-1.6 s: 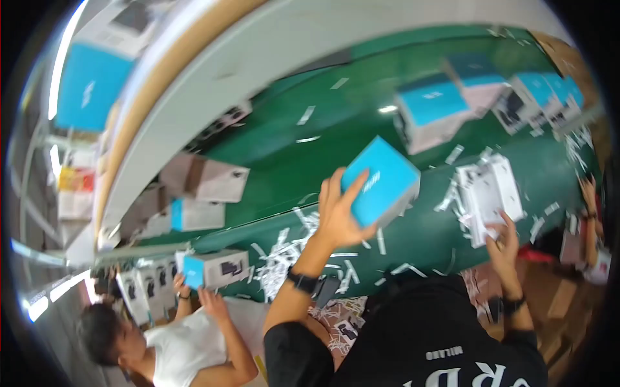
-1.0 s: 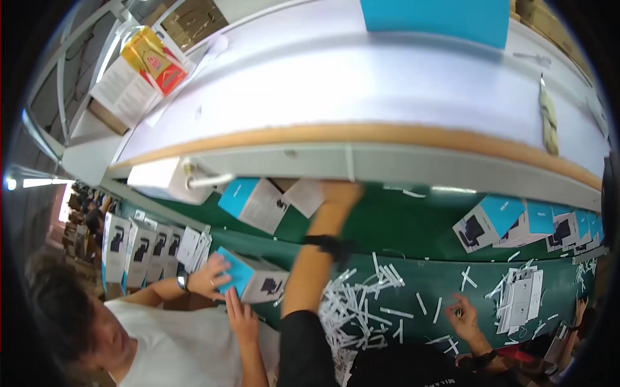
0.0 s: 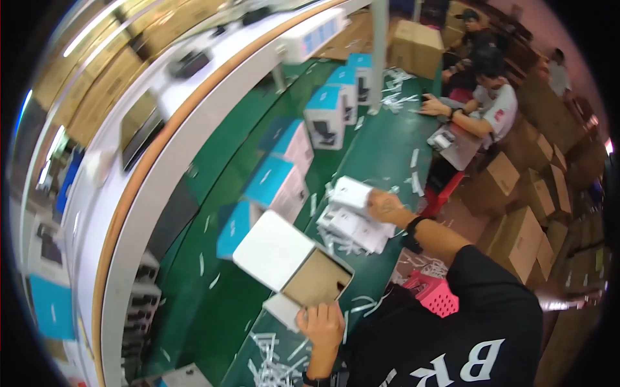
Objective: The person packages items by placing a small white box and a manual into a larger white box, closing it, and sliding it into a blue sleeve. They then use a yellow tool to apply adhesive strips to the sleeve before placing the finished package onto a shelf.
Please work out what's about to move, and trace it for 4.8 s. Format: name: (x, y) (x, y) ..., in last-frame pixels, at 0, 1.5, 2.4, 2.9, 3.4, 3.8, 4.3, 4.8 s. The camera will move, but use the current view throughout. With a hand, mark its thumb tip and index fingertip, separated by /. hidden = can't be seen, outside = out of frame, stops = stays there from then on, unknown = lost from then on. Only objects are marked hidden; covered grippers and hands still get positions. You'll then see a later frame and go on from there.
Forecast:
blue and white product box: (305, 274) (292, 303) (309, 273) (309, 273) (308, 274) (304, 281) (298, 295) (297, 292)
yellow utility knife: hidden (331, 313) (352, 251) (356, 252) (345, 257) (332, 276) (314, 299) (311, 298)
left hand: (338, 307)/(333, 308) (323, 323)/(286, 314) (365, 289)/(323, 277) (362, 290)/(323, 277) (364, 289)/(324, 276) (360, 292)/(324, 278) (352, 308)/(342, 295) (353, 308)/(347, 297)
right hand: (369, 210)/(370, 204) (327, 318)/(332, 311) (353, 259)/(341, 247) (359, 260)/(347, 251) (344, 262)/(339, 256) (393, 273)/(396, 267) (319, 297)/(313, 293) (319, 297)/(313, 294)

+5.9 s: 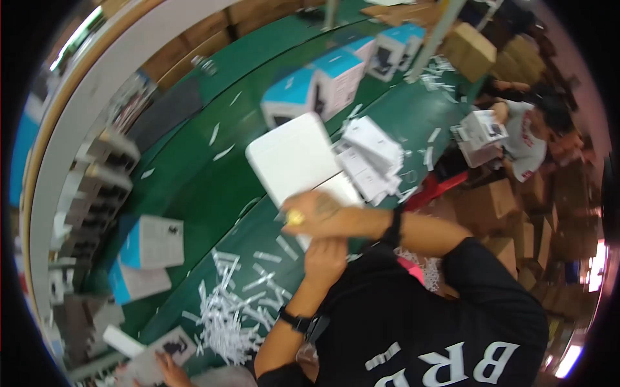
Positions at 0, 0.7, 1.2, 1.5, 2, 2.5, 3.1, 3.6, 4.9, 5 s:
blue and white product box: (308, 184) (318, 194) (329, 202) (323, 209) (317, 209) (313, 210) (309, 215) (305, 204) (298, 207) (296, 208)
yellow utility knife: (294, 218) (378, 139) (381, 173) (383, 201) (380, 226) (374, 199) (367, 167) (346, 188) (346, 157) (344, 158)
left hand: (336, 249)/(338, 233) (344, 240)/(342, 227) (336, 223)/(337, 215) (331, 225)/(340, 213) (342, 219)/(349, 210) (339, 219)/(343, 205) (329, 229)/(313, 221) (309, 247)/(286, 231) (292, 250)/(260, 247) (291, 255)/(262, 251)
right hand: (286, 231)/(288, 214) (368, 134)/(372, 122) (380, 179)/(358, 181) (377, 208)/(374, 203) (360, 205)/(361, 207) (350, 201)/(358, 199) (356, 191)/(347, 169) (343, 210)/(329, 186) (325, 171)/(306, 146) (325, 171)/(306, 143)

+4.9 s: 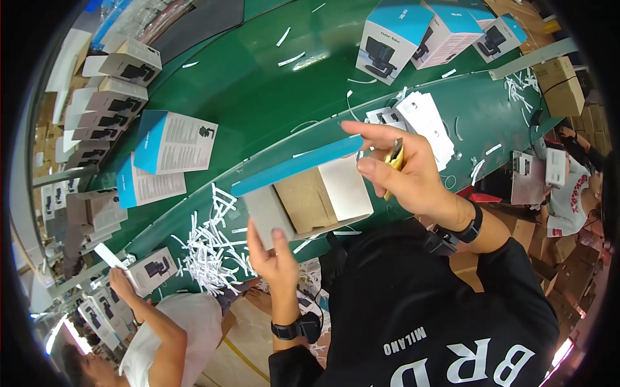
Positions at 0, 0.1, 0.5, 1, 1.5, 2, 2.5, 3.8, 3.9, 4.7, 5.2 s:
blue and white product box: (308, 193) (305, 193) (332, 180) (326, 195) (325, 194) (324, 187) (331, 189) (152, 114) (151, 119) (202, 66) (202, 66)
yellow utility knife: (393, 164) (389, 164) (378, 167) (395, 204) (386, 221) (375, 218) hidden hidden hidden hidden hidden
left hand: (289, 230)/(256, 213) (285, 234)/(256, 218) (322, 234)/(289, 215) (354, 251)/(341, 227) (317, 242)/(287, 206) (348, 225)/(336, 175) (355, 223)/(349, 166) (147, 162)/(141, 143) (144, 163)/(137, 147) (125, 189)/(119, 181) (122, 156)/(112, 154)
right hand: (356, 173)/(344, 123) (356, 171)/(346, 118) (349, 174)/(350, 102) (368, 217)/(369, 180) (371, 225)/(369, 199) (360, 223)/(357, 202) (361, 224)/(354, 215) (385, 227)/(386, 216) (385, 224)/(386, 213) (411, 213)/(418, 203) (431, 176)/(437, 172)

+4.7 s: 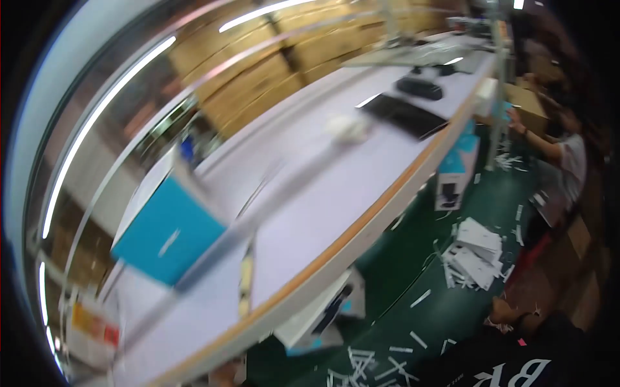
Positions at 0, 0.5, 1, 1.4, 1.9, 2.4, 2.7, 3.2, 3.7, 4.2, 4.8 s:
blue and white product box: hidden hidden (346, 370) (481, 306) (517, 270) (516, 276) (520, 276) (513, 268) (500, 277) (494, 286) (492, 289)
yellow utility knife: hidden hidden hidden (495, 244) (515, 267) (485, 297) (502, 315) (511, 282) (516, 272) (512, 275) (523, 290)
white paper manual: hidden (504, 235) (499, 232) (502, 234) (507, 258) hidden hidden hidden hidden hidden hidden
left hand: (249, 340)/(241, 333) (257, 314)/(245, 310) outside (469, 333)/(472, 330) (520, 315)/(522, 309) (479, 320)/(460, 307) (486, 323)/(467, 307) (510, 307)/(502, 284) (503, 317)/(499, 292) (502, 319)/(497, 296) (499, 321)/(494, 299)
right hand: (500, 318)/(503, 308) (504, 284)/(507, 278) (502, 251)/(503, 247) (494, 244)/(497, 241) (513, 270)/(517, 265) (479, 299)/(483, 291) (500, 318)/(502, 310) (507, 291)/(508, 273) (518, 276)/(510, 268) (516, 278)/(507, 272) (525, 299)/(525, 295)

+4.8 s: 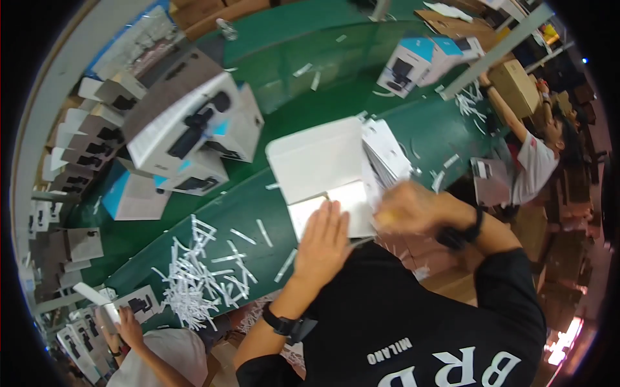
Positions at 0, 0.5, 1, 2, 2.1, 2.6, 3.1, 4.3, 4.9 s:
blue and white product box: (326, 193) (338, 201) (339, 201) (334, 202) (328, 201) (325, 218) (320, 230) (297, 231) (288, 239)
yellow utility knife: (387, 219) (347, 206) (315, 220) (413, 164) (410, 161) (397, 190) (375, 230) hidden (340, 229)
white adhesive backing strip: hidden hidden hidden hidden hidden (331, 228) (337, 239) hidden hidden
left hand: (349, 243)/(343, 210) (349, 251)/(350, 228) (348, 255)/(351, 238) (344, 256)/(346, 240) (348, 255)/(348, 239) (338, 243)/(343, 235) (343, 247)/(359, 231) (311, 249)/(317, 231) (327, 264)/(319, 251)
right hand: (388, 232)/(389, 226) (352, 211)/(353, 202) (314, 225)/(312, 214) (396, 178)/(406, 168) (401, 170)/(410, 159) (386, 213)/(373, 212) (373, 231)/(378, 221) (375, 226)/(386, 217) (324, 255)/(318, 223)

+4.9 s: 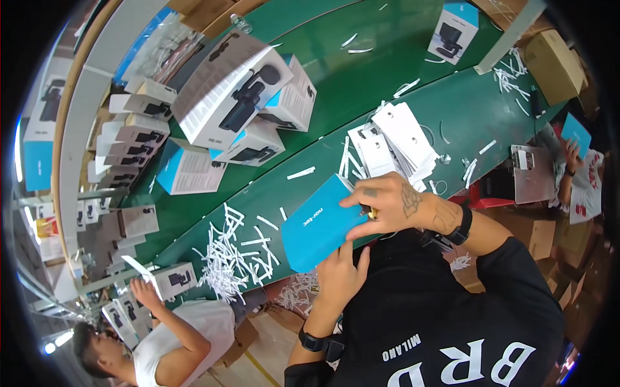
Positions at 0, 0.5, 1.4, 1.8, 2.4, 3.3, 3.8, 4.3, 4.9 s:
blue and white product box: (323, 223) (325, 223) (321, 224) (327, 222) (331, 222) (266, 89) (291, 81) stops
blue and white product box: (134, 222) (134, 222) (134, 222) (134, 222) (134, 222) (134, 222) (134, 222) (145, 223) (162, 225)
yellow utility knife: (371, 213) hidden hidden hidden (395, 244) (379, 241) (369, 228) (383, 195) (399, 151)
white paper manual: hidden hidden hidden hidden hidden (396, 143) (396, 143) (396, 143) (393, 127)
left hand: (360, 250)/(352, 236) (322, 260)/(297, 247) (349, 249)/(324, 216) (324, 263)/(303, 222) (305, 269)/(300, 226) (177, 125)/(166, 124) (169, 199)/(156, 190) (138, 226)/(130, 223) (152, 235)/(144, 230)
right hand: (354, 240)/(348, 207) (356, 246)/(350, 223) (356, 251)/(344, 238) (353, 250)/(340, 241) (379, 241)/(371, 217) (374, 248)/(366, 231) (369, 238)/(366, 223) (379, 223)/(387, 222) (395, 155)/(399, 148)

